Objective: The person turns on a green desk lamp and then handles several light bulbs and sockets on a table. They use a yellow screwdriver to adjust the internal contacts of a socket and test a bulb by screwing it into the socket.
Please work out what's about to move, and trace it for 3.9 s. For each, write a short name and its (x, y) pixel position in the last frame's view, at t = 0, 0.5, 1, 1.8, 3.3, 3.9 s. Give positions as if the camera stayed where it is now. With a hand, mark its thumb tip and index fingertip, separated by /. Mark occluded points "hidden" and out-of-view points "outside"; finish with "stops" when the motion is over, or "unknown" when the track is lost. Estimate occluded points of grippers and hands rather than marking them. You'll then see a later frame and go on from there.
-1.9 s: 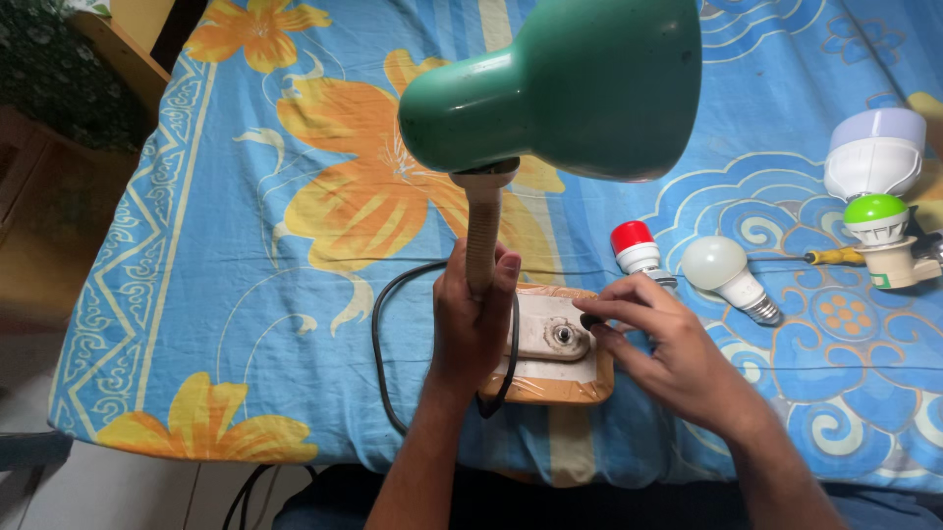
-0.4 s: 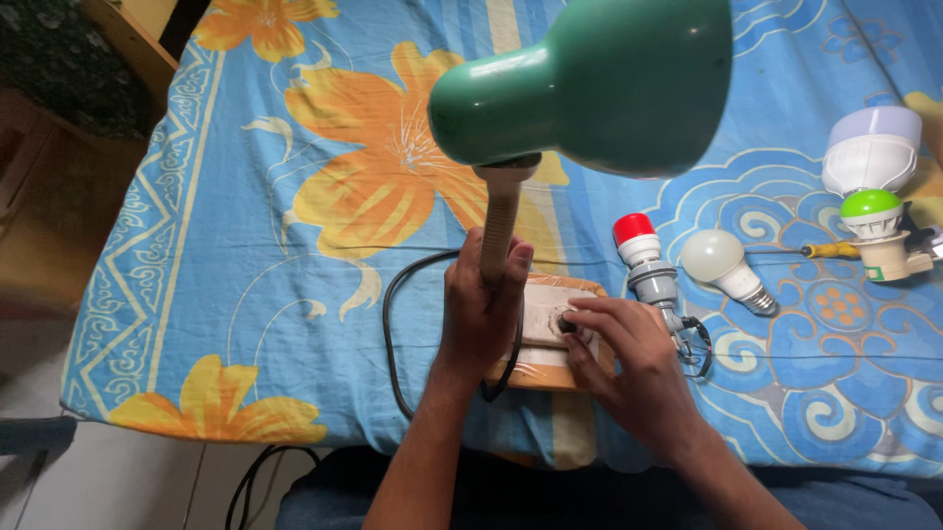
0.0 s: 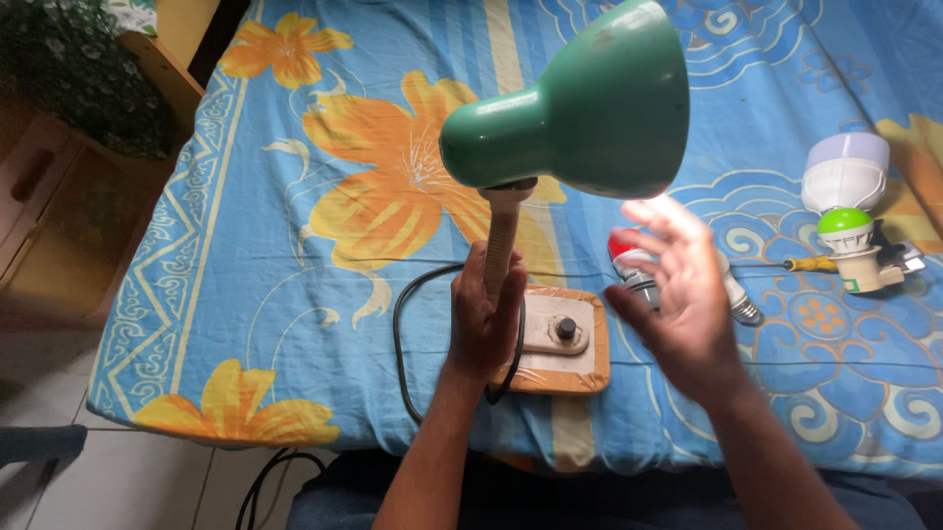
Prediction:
green desk lamp: (542, 165) (532, 166) (527, 173) (546, 204) (550, 203) (608, 241)
left hand: (520, 268)/(516, 264) (492, 259)/(514, 265) (486, 256)/(507, 260) (486, 257)/(503, 253) (516, 263)/(505, 246) (516, 263)/(501, 253)
right hand: (610, 291)/(651, 201) (493, 256)/(477, 215) (474, 252)/(470, 209) (480, 263)/(480, 232) (442, 204)/(463, 214) (507, 180)/(524, 210)

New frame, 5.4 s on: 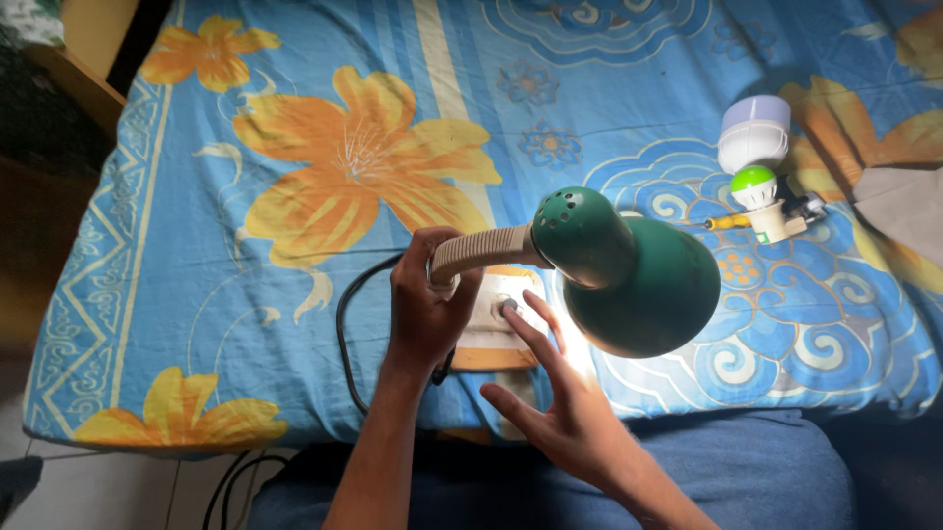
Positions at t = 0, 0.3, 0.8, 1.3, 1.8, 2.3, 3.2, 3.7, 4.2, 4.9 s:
green desk lamp: (575, 265) (574, 262) (544, 253) (522, 251) (520, 238) (473, 185) (388, 175) (382, 173) (378, 156) (345, 148)
small black lamp knob: (507, 306) (478, 307) stops
left hand: (481, 257)/(459, 240) (476, 256)/(457, 237) (433, 239)/(428, 227) (423, 243)/(416, 237) (423, 248)/(416, 234) (411, 244)/(398, 217) (432, 271)/(400, 242) (401, 257)/(408, 256) (406, 251)/(411, 249) (394, 245)/(395, 237)
right hand: (486, 396)/(501, 313) (509, 401)/(506, 359) (525, 392)/(524, 365) (458, 373)/(470, 295) (373, 239)/(413, 199) (363, 239)/(376, 193) (346, 253)/(364, 208) (300, 237)/(307, 211) (277, 203)/(302, 221) (257, 203)/(276, 203)

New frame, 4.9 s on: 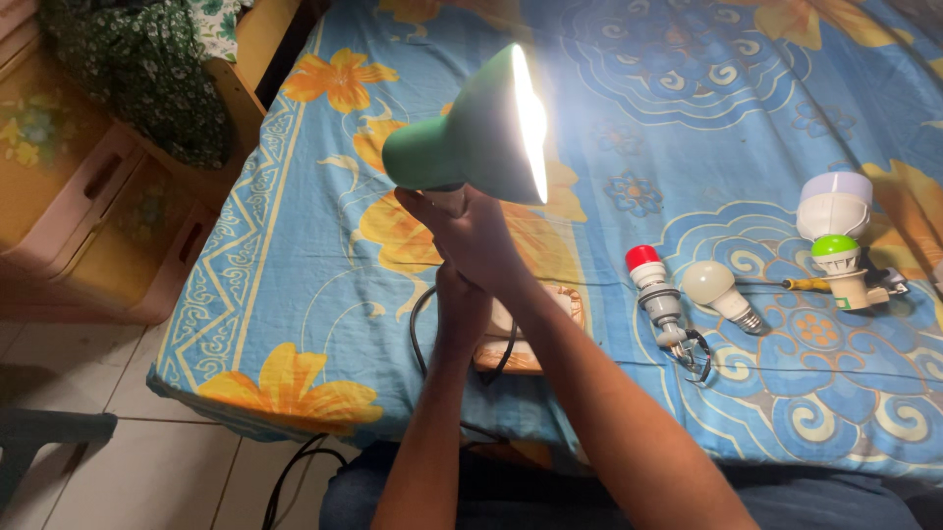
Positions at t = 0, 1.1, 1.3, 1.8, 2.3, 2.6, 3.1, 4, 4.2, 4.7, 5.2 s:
green desk lamp: (474, 169) (480, 161) (483, 161) (482, 169) (483, 179) (512, 195) (522, 190) (522, 179) stops
left hand: (493, 255)/(493, 250) (498, 253)/(497, 227) (501, 253)/(497, 228) (495, 245)/(492, 222) (493, 245)/(490, 227) (503, 273)/(504, 255) (502, 252)/(505, 241) (508, 227)/(508, 217) (508, 226)/(508, 217) (503, 238)/(505, 234) (503, 234)/(508, 228)
right hand: (409, 201)/(417, 205) (408, 169)/(424, 154) (408, 176)/(420, 163) (411, 163)/(423, 134) (402, 171)/(417, 136) (438, 205)/(428, 173) (478, 209)/(463, 187) (486, 193)/(475, 173) (486, 192)/(476, 173) (531, 229)/(543, 186) (536, 240)/(573, 52)

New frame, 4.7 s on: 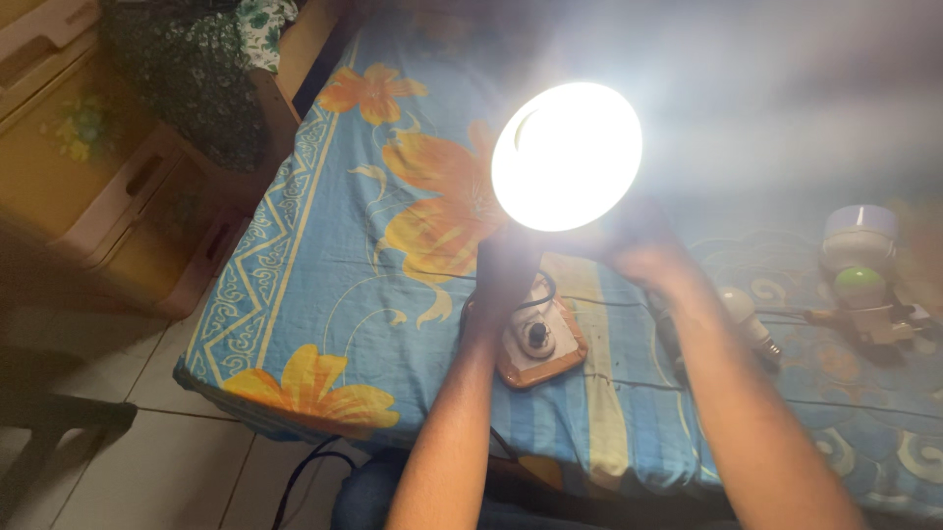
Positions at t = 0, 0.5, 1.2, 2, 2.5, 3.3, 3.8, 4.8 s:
green desk lamp: (554, 191) (558, 190) (562, 201) (565, 209) (566, 206) (535, 192) (526, 185) (506, 190)
red-capped light bulb: (675, 291) (675, 291) (675, 291) (675, 291) (675, 291) (675, 291) (675, 291) (710, 275)
grey bulb socket with wires: (667, 333) (667, 333) (667, 333) (667, 333) (667, 333) (667, 333) (667, 333) (736, 316)
small black lamp knob: (536, 334) (536, 334) (536, 334) (536, 334) (536, 334) (551, 316) (537, 295) (532, 293)
left hand: (527, 248)/(530, 244) (528, 244)/(533, 238) (523, 239)/(527, 244) (538, 233)/(537, 226) (533, 235)/(534, 227) (519, 226)/(503, 227) (502, 238)/(488, 229) (679, 358)/(677, 324)
right hand: (560, 240)/(573, 198) (569, 252)/(620, 69) (579, 252)/(623, 99) (587, 256)/(628, 128) (582, 279)/(674, 117) (551, 324)/(548, 304) (540, 302)/(533, 287) (692, 329)/(720, 308)

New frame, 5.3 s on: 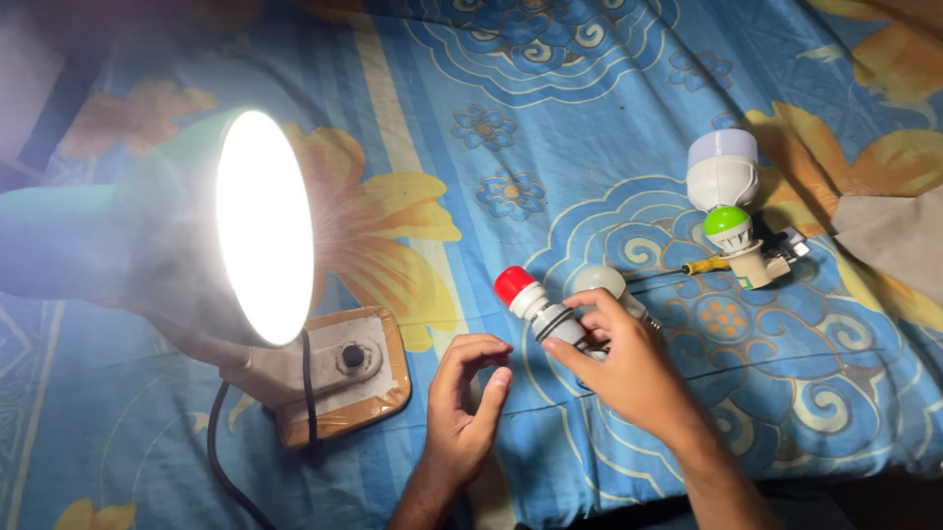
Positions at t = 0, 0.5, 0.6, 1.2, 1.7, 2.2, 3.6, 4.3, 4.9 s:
red-capped light bulb: (520, 291) (482, 346) (479, 351) (466, 346) (461, 349) (459, 346) (482, 327) (494, 344) (485, 352)
grey bulb socket with wires: (560, 328) (531, 388) (530, 387) (520, 375) (522, 370) (525, 367) (554, 341) (573, 350) (606, 356)
left hand: (505, 375)/(504, 351) (506, 384)/(496, 325) (503, 384)/(495, 327) (495, 373)/(484, 322) (490, 368)/(479, 323) (490, 364)/(479, 324) (495, 345)/(473, 290) (500, 320)/(479, 298) (505, 328)/(461, 316)
right hand: (549, 348)/(564, 309) (546, 406)/(523, 348) (543, 404)/(523, 348) (537, 393)/(527, 348) (532, 389)/(510, 361) (528, 393)/(516, 353) (545, 363)/(558, 310) (562, 370)/(570, 316) (582, 375)/(593, 320)

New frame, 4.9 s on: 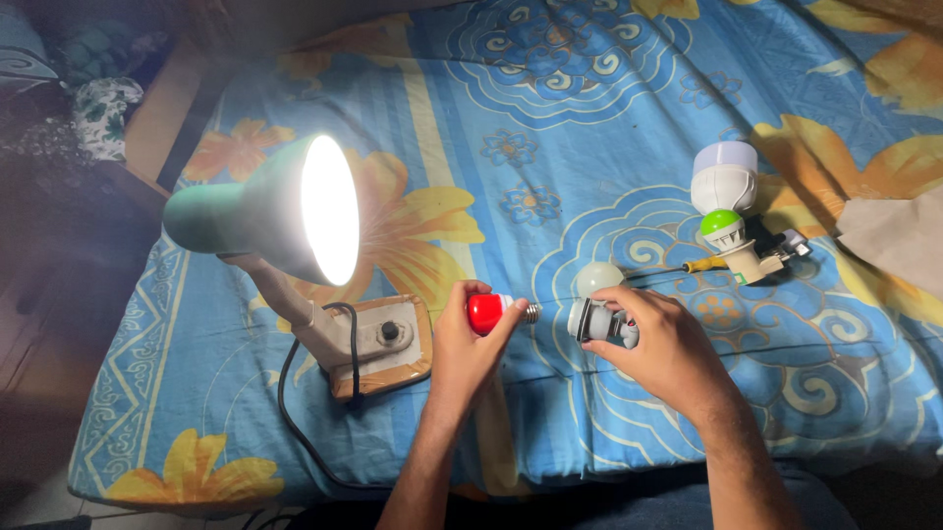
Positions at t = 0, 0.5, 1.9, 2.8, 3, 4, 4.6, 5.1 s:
red-capped light bulb: (498, 312) (514, 325) (442, 306) stops
grey bulb socket with wires: (601, 322) (580, 334) (545, 348) stops
left hand: (522, 304)/(486, 295) (538, 337)/(520, 299) (458, 356)/(534, 324) (455, 403)/(450, 387) (448, 412)/(441, 395) (375, 488)/(403, 456) (349, 473)/(389, 447) outside/(396, 514)
right hand: (587, 346)/(596, 299) (570, 348)/(581, 310) (504, 414)/(507, 328) (537, 359)/(517, 333) (528, 350)/(515, 326) outside/(415, 494) (470, 378)/(489, 323) outside/(482, 490)

